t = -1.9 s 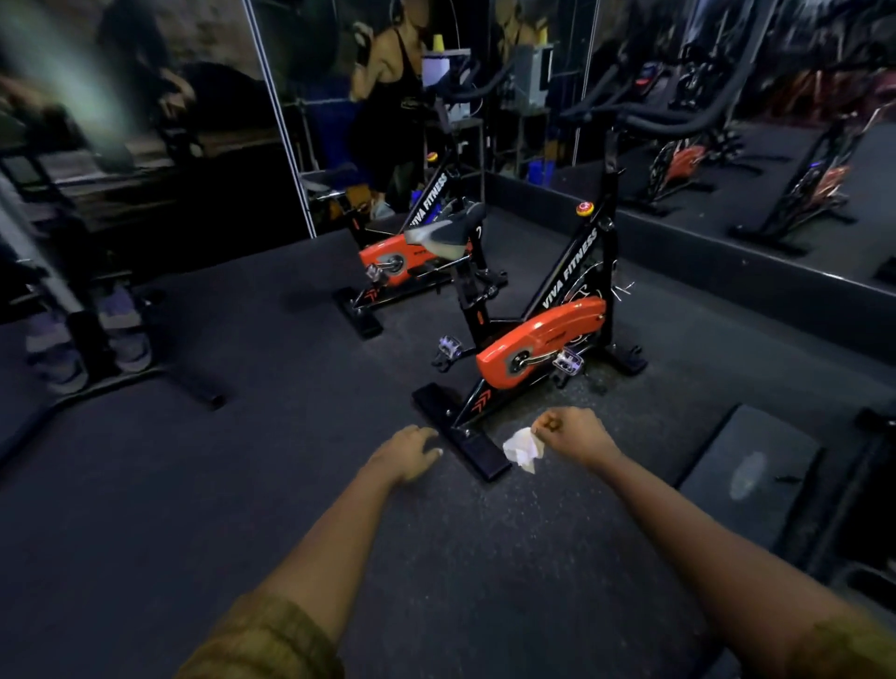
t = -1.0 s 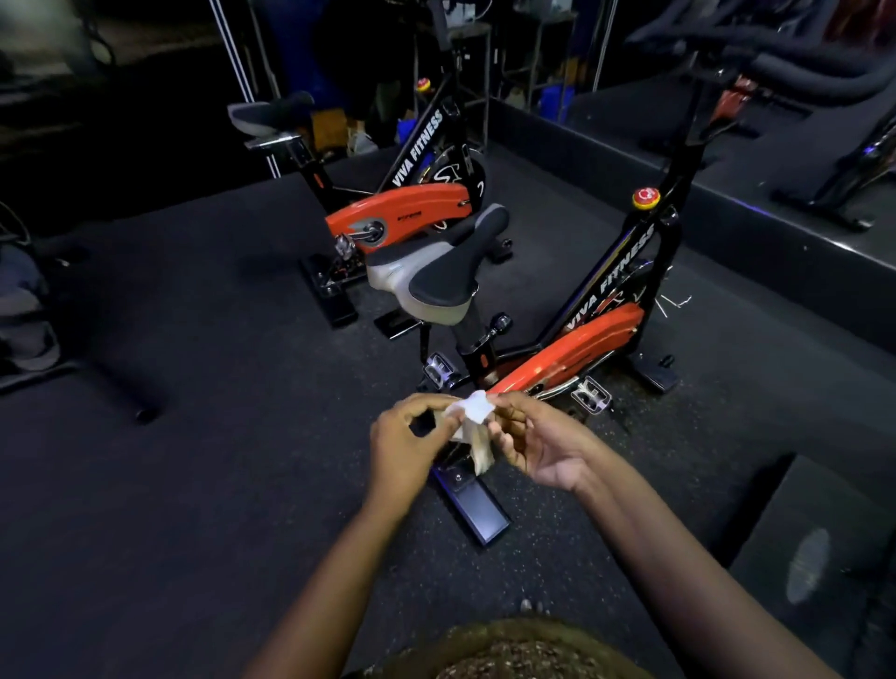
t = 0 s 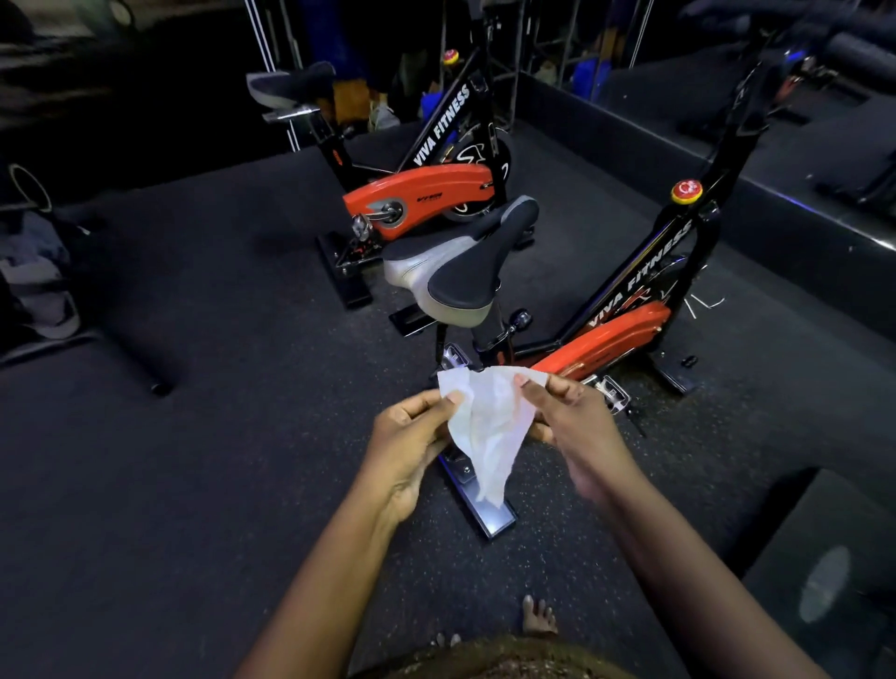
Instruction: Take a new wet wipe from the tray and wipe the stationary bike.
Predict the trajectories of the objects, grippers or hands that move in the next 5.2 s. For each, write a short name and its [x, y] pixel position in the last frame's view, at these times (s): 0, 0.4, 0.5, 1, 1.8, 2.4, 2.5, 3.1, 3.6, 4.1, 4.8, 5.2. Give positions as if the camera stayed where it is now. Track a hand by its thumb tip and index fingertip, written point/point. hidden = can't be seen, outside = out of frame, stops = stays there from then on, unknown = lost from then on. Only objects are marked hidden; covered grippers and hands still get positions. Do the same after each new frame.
white wet wipe: [491, 424] [467, 397] [460, 391] [443, 421] [442, 430] [497, 289] [502, 259] [441, 229] [460, 219] [435, 243] [491, 209] [476, 219]
left hand: [459, 400]/[464, 396] [459, 395]/[461, 376] [451, 383]/[459, 377] [438, 371]/[443, 365] [440, 408]/[442, 390] [398, 246]/[390, 238] [403, 221]/[394, 214] [407, 210]/[431, 238] [403, 239]/[423, 226] [408, 213]/[437, 215] [452, 238]/[467, 215] [427, 214]/[466, 216]
right hand: [518, 381]/[507, 378] [470, 385]/[476, 366] [470, 386]/[474, 362] [461, 404]/[459, 398] [456, 401]/[448, 394] [496, 280]/[491, 272] [498, 254]/[495, 250] [437, 221]/[441, 227] [456, 235]/[460, 223] [431, 264]/[438, 243] [490, 219]/[494, 210] [468, 246]/[470, 229]

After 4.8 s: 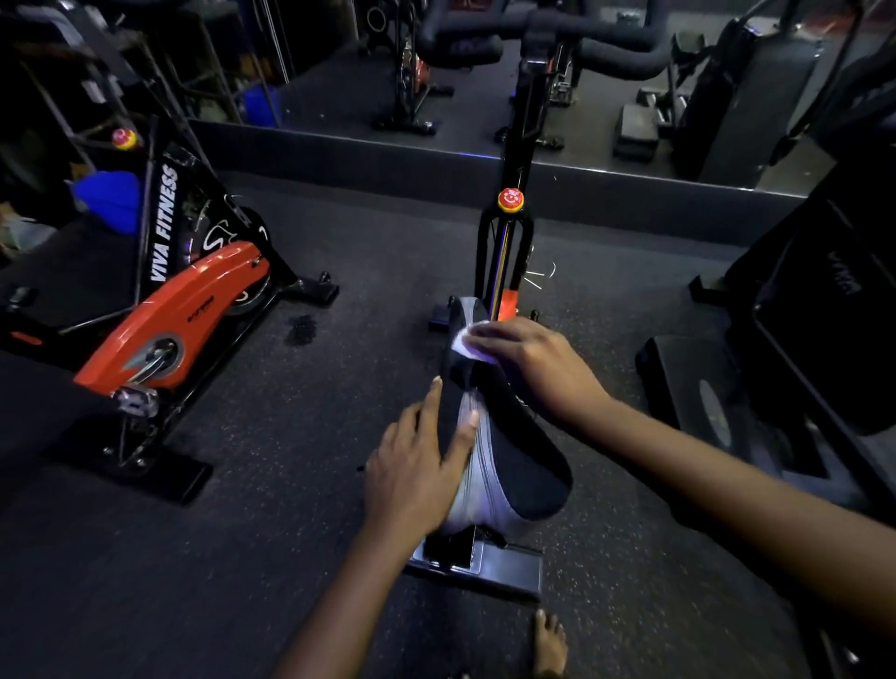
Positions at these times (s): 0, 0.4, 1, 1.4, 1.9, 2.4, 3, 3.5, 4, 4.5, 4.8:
white wet wipe: [469, 344] [447, 361] [482, 316] [501, 393] [483, 352] [522, 481] [526, 485] [489, 312] [520, 414] [530, 413] [559, 460]
left hand: [471, 416]/[440, 366] [469, 429]/[437, 368] [470, 424]/[442, 365] [465, 423]/[445, 366] [475, 411]/[444, 370] [463, 417]/[444, 372] [463, 413]/[441, 372] [539, 415]/[478, 363] [539, 412]/[478, 365] [528, 414]/[478, 371] [511, 417]/[480, 372]
right hand: [484, 360]/[468, 341] [467, 402]/[445, 377] [500, 340]/[478, 318] [525, 427]/[494, 400] [498, 379]/[482, 368] [552, 503]/[509, 482] [565, 482]/[524, 475] [494, 320]/[481, 302] [550, 441]/[523, 403] [554, 433]/[521, 402] [577, 494]/[558, 451]

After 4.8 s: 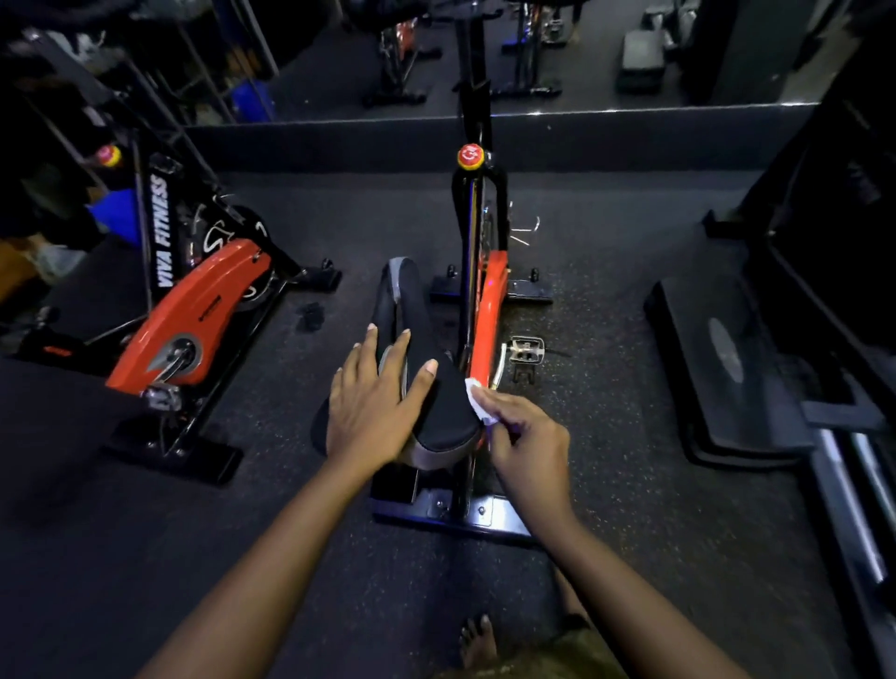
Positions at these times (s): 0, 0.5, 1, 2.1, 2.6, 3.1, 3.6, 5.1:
white wet wipe: [479, 400] [444, 333] [413, 296] [673, 108] outside outside outside outside
left hand: [426, 365]/[404, 327] [426, 363]/[397, 323] [434, 366]/[397, 317] [605, 134]/[583, 92] outside outside outside [566, 4]/outside
right hand: [498, 430]/[476, 392] [468, 351]/[445, 326] [425, 308]/[416, 306] [676, 95]/[662, 98] outside outside outside outside

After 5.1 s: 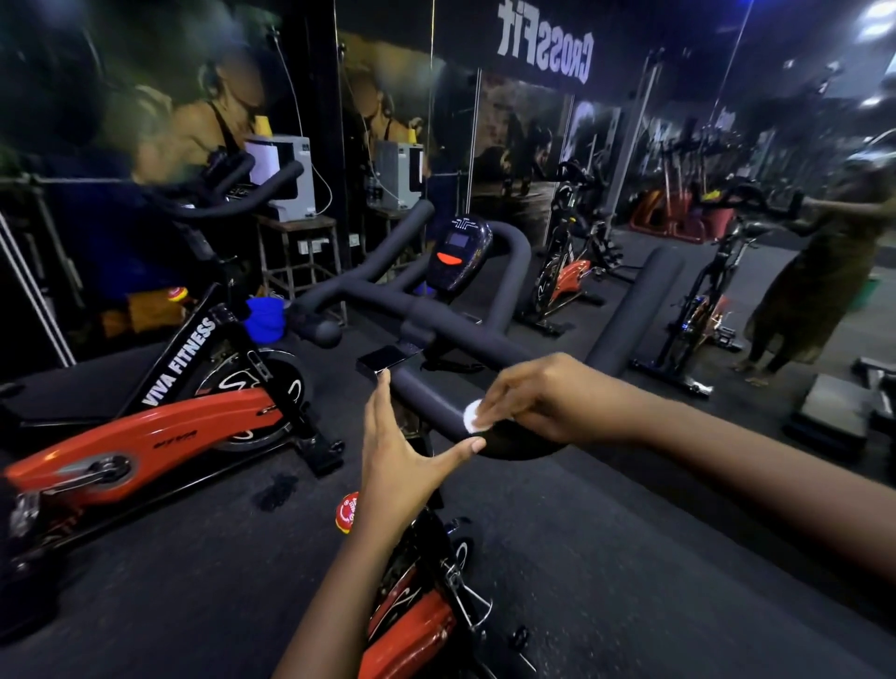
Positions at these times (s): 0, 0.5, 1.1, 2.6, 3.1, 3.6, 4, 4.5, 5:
white wet wipe: [475, 416] [453, 412] hidden [611, 296] [601, 353] [657, 299] [595, 391] [442, 306] [508, 347]
left hand: [477, 442]/[386, 365] [473, 450]/[388, 358] [470, 455]/[409, 362] [570, 381]/[559, 320] [573, 395]/[569, 342] [575, 396]/[570, 344] [562, 385]/[550, 337] [479, 368]/[447, 347] [473, 370]/[455, 350]
right hand: [500, 403]/[469, 414] [485, 432]/[458, 434] [503, 405]/[467, 397] [641, 331]/[615, 297] [627, 373]/[600, 343] [665, 324]/[655, 292] [607, 420]/[595, 382] [460, 306]/[442, 302] [523, 361]/[503, 360]

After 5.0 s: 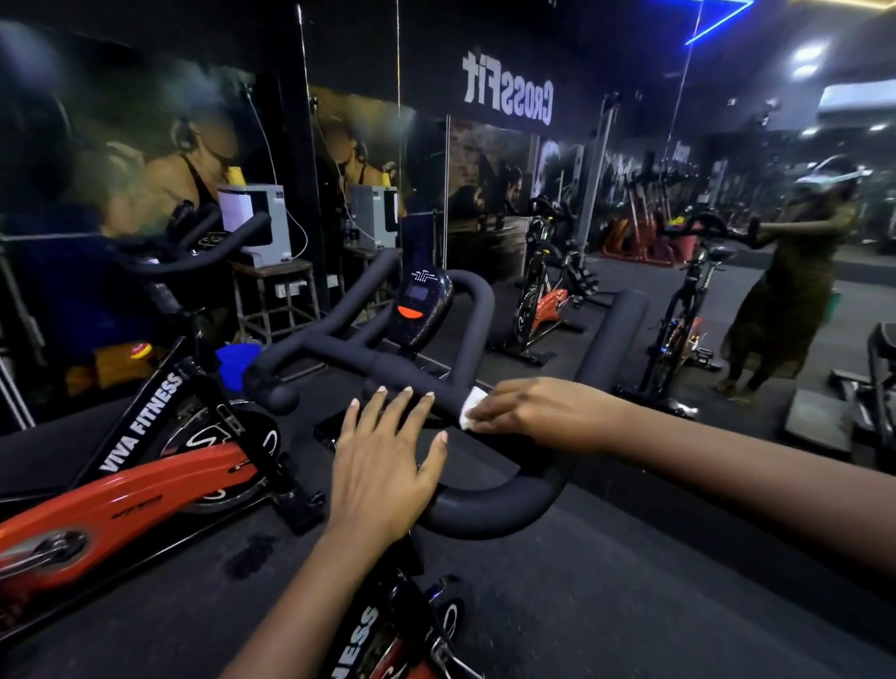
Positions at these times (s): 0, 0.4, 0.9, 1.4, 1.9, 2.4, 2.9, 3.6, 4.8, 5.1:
white wet wipe: [472, 407] [518, 379] [476, 323] [475, 270] [491, 328] [475, 289] [453, 364] [575, 432] [643, 297] [634, 341]
left hand: [435, 436]/[418, 411] [453, 435]/[435, 380] [478, 419]/[466, 372] [475, 411]/[468, 368] [476, 414]/[469, 370] [479, 415]/[469, 372] [473, 419]/[466, 379] [560, 478]/[555, 411] [571, 486]/[557, 408] [560, 476]/[557, 409]
right hand: [487, 424]/[469, 421] [545, 376]/[511, 380] [490, 345]/[468, 333] [491, 277]/[472, 269] [493, 333]/[487, 318] [494, 297]/[473, 285] [477, 384]/[453, 376] [585, 479]/[558, 436] [665, 309]/[645, 288] [646, 369]/[640, 331]

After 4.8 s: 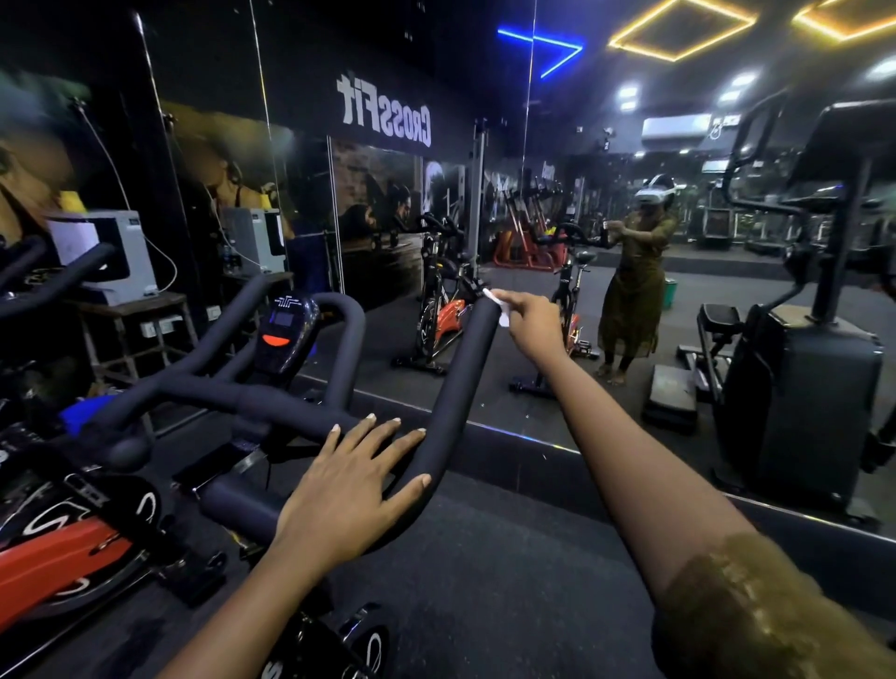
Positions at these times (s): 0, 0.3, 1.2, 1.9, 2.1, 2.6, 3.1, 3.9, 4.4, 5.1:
white wet wipe: [497, 304] [493, 344] [413, 409] [302, 301] [297, 361] [320, 341] [266, 300] [259, 348] [260, 365] [305, 298]
left hand: [431, 486]/[425, 415] [423, 478]/[425, 416] [316, 437]/[297, 402] [324, 435]/[311, 392] [325, 432]/[309, 392] [324, 433]/[311, 393] [324, 435]/[311, 393] stops
right hand: [515, 312]/[498, 295] [504, 367]/[497, 334] [430, 420]/[414, 395] [321, 332]/[303, 313] [322, 383]/[298, 369] [328, 346]/[317, 330] [281, 312]/[269, 301] [286, 368]/[284, 367] [285, 376]/[280, 376] [328, 329]/[298, 294]

